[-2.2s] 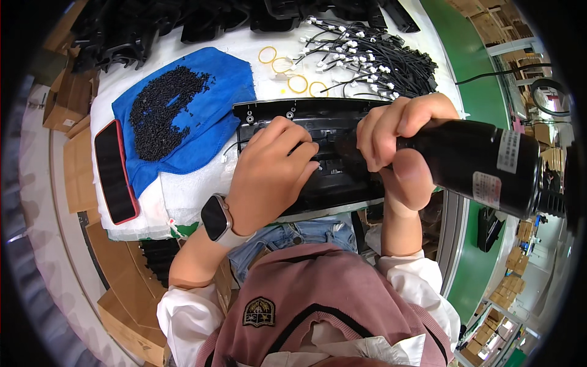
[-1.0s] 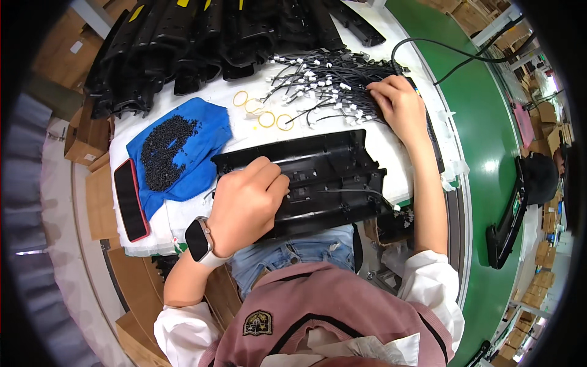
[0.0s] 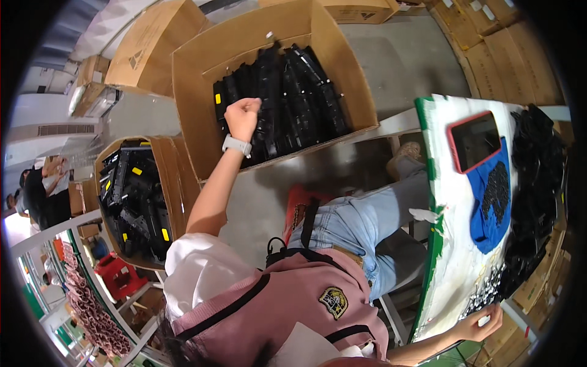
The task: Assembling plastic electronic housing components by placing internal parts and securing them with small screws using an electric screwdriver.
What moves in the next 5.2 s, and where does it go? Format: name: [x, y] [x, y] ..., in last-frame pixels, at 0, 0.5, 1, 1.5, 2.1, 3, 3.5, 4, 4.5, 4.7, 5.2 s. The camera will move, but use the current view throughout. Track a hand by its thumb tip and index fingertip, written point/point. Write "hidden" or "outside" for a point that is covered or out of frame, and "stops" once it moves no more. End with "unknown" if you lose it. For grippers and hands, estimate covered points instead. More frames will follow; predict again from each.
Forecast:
black plastic housing shell: [271, 96] [267, 137] [249, 132] [247, 137] hidden hidden hidden hidden hidden hidden hidden
black plastic housing shell: [260, 106] [253, 137] [239, 135] [234, 143] hidden hidden hidden hidden hidden hidden hidden
black plastic housing shell: hidden hidden hidden hidden [522, 248] [522, 248] [523, 243] [526, 266] [465, 297] [453, 293] [455, 287]
black plastic housing shell: hidden hidden hidden hidden [522, 310] [516, 274] [513, 267] [518, 282] [446, 313] [434, 310] [433, 299]
left hand: [258, 102]/[256, 103] [262, 166]/[265, 167] [265, 162]/[260, 163] [291, 146]/[284, 148] [472, 256]/[477, 255] [459, 262]/[460, 261] [458, 263]/[460, 261] [457, 264]/[459, 262] [480, 248]/[487, 243] [488, 232]/[491, 231] [496, 196]/[498, 193]
right hand: [496, 309]/[501, 305] [498, 278]/[500, 272] [478, 263]/[480, 258] [457, 275]/[461, 271] [483, 281]/[490, 282] [529, 270]/[531, 271] [531, 257]/[531, 261] [536, 277]/[535, 281] [455, 329]/[462, 328] [446, 321]/[454, 313] [444, 317]/[456, 308]

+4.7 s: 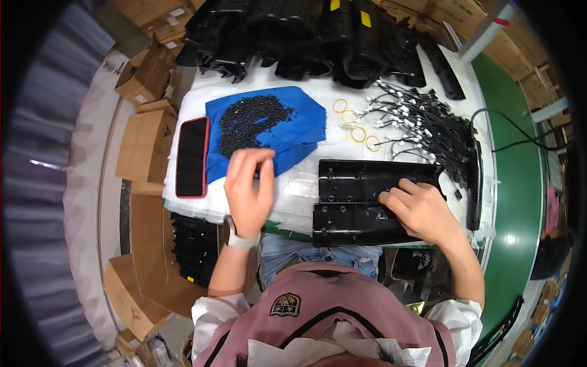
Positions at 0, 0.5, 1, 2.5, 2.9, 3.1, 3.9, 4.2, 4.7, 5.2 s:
black electric screwdriver: [475, 183] [475, 183] [474, 185] [483, 247] [487, 251] [493, 272] [487, 284] [486, 286] [480, 269] [459, 240]
black cable with white connector: hidden hidden hidden hidden hidden hidden [466, 97] [453, 127] [373, 196] [323, 173]
left hand: [266, 161]/[267, 154] [254, 124]/[249, 123] [248, 120]/[247, 118] [398, 223]/[400, 217] [404, 244]/[418, 223] [446, 187]/[450, 181] [478, 47]/[474, 42] [461, 106]/[474, 102] [386, 194]/[388, 188] [381, 193]/[382, 189]
right hand: [400, 209]/[390, 198] [396, 208]/[385, 193] [480, 170]/[491, 166] [519, 278]/[530, 238] [525, 272]/[531, 241] [522, 292]/[529, 265] [508, 304]/[516, 281] [506, 309]/[517, 282] [499, 305]/[516, 266] [454, 275]/[472, 226]

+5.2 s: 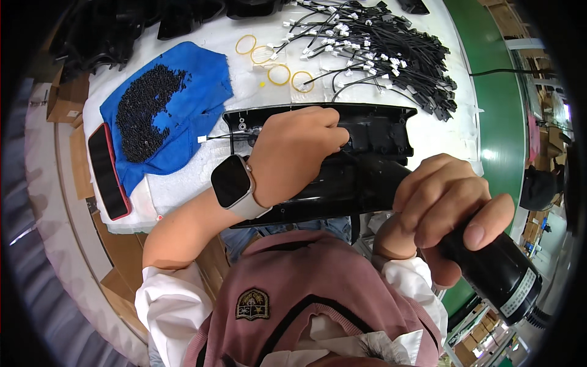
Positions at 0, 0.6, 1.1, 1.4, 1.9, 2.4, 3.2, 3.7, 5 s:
black electric screwdriver: [449, 229] [437, 225] [431, 235] [455, 243] [448, 251] [462, 248] [457, 238] [448, 232] [413, 236]
black plastic housing shell: [321, 130] [318, 131] [314, 123] [309, 129] [309, 129] [309, 129] [309, 129] [309, 129] [313, 133]
black cable with white connector: [248, 137] [246, 135] [256, 128] [268, 133] stops
left hand: [329, 146]/[328, 141] [331, 145]/[330, 144] [317, 141]/[324, 135] [159, 100]/[149, 96] [156, 98]/[154, 100] [160, 102]/[157, 102] [261, 177]/[265, 166] [277, 179]/[277, 171] [294, 142]/[282, 143]
right hand: [439, 298]/[476, 241] [402, 253]/[449, 202] [413, 264]/[456, 203] [467, 281]/[495, 219] [446, 290]/[481, 223] [467, 285]/[497, 213] [517, 328]/[555, 266] [519, 309]/[548, 244] [376, 275]/[418, 220]

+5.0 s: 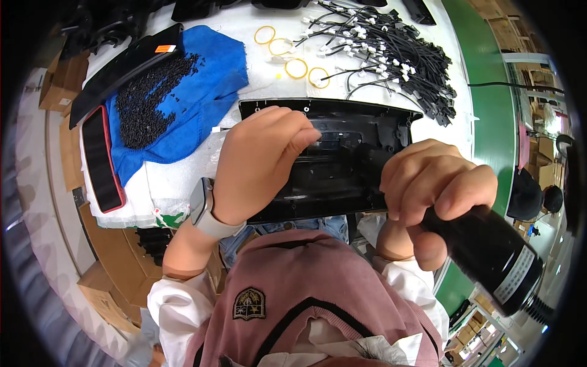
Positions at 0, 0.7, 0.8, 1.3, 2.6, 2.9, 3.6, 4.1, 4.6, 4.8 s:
black electric screwdriver: [445, 220] [468, 212] [468, 212] [469, 219] [480, 221] [479, 224] [466, 246] [461, 256] stops
black cable with white connector: hidden hidden hidden hidden [362, 22] [374, 16] [339, 73] [291, 159] [244, 169] [248, 156]
left hand: [316, 135]/[303, 135] [331, 170]/[326, 161] [333, 177]/[329, 167] [331, 189]/[333, 177] [370, 19]/[368, 15] outside unknown
right hand: [411, 259]/[450, 206] [517, 266]/[531, 220] [518, 266]/[531, 221] [510, 263]/[521, 218] [493, 233]/[490, 207] [493, 236]/[490, 211] [494, 269]/[501, 244] [490, 283]/[501, 254] [480, 289]/[495, 254] [480, 288]/[494, 250]

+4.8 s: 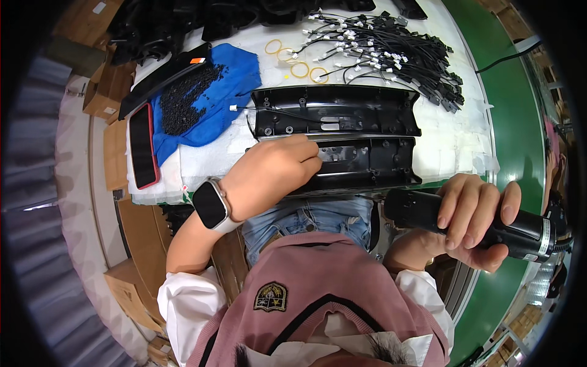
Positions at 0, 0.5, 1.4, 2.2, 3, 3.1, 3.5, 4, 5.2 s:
black electric screwdriver: [468, 223] [470, 223] hidden [462, 168] [419, 93] [415, 89] [410, 104] [464, 167] [455, 175]
black plastic housing shell: [335, 165] [335, 165] [336, 166] [332, 165] [327, 167] [328, 166] [322, 164] [311, 165] [311, 165]
black cable with white connector: [257, 139] [258, 142] [278, 149] hidden hidden hidden hidden [321, 190] [321, 190]
left hand: [299, 168]/[316, 160] [310, 172]/[319, 168] [329, 154]/[328, 152] [324, 163]/[320, 161] [315, 163]/[323, 158] [314, 161]/[320, 160] [316, 173]/[320, 156] [203, 89]/[195, 87] [312, 175]/[306, 164]

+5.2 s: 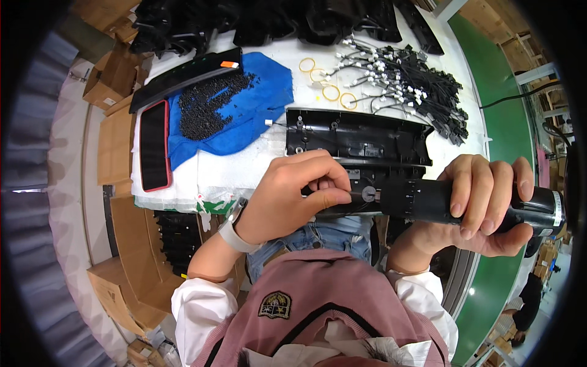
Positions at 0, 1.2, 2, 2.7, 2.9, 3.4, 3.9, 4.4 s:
black electric screwdriver: [463, 204] [435, 169] [505, 167] hidden hidden hidden [475, 147] [475, 147]
black plastic housing shell: [358, 138] [358, 138] [358, 137] [261, 122] [139, 216] [212, 288] [218, 278] [178, 268]
black plastic housing shell: [353, 190] [345, 186] [352, 188] [305, 228] [162, 254] [210, 294] [218, 287] [181, 282]
black cable with white connector: [316, 134] [316, 134] [293, 130] [195, 174] hidden hidden hidden hidden
black cable with white connector: [346, 210] [346, 210] [346, 210] [295, 269] hidden hidden hidden hidden
black display panel with orange tab: [185, 77] [185, 77] [185, 77] [185, 77] [185, 77] [185, 77] [185, 77] [172, 81]
left hand: [345, 197]/[340, 187] [324, 170]/[322, 161] [342, 166]/[344, 154] [261, 201]/[234, 198] [167, 251]/[161, 252] [213, 281]/[212, 283] [238, 277]/[241, 277] [147, 235]/[146, 231]
right hand: [527, 241]/[531, 186] [412, 165]/[420, 120] [508, 147]/[508, 126] [488, 115]/[497, 103] [414, 75]/[417, 54] [260, 109]/[260, 100] [264, 122]/[253, 118] [215, 72]/[201, 64]

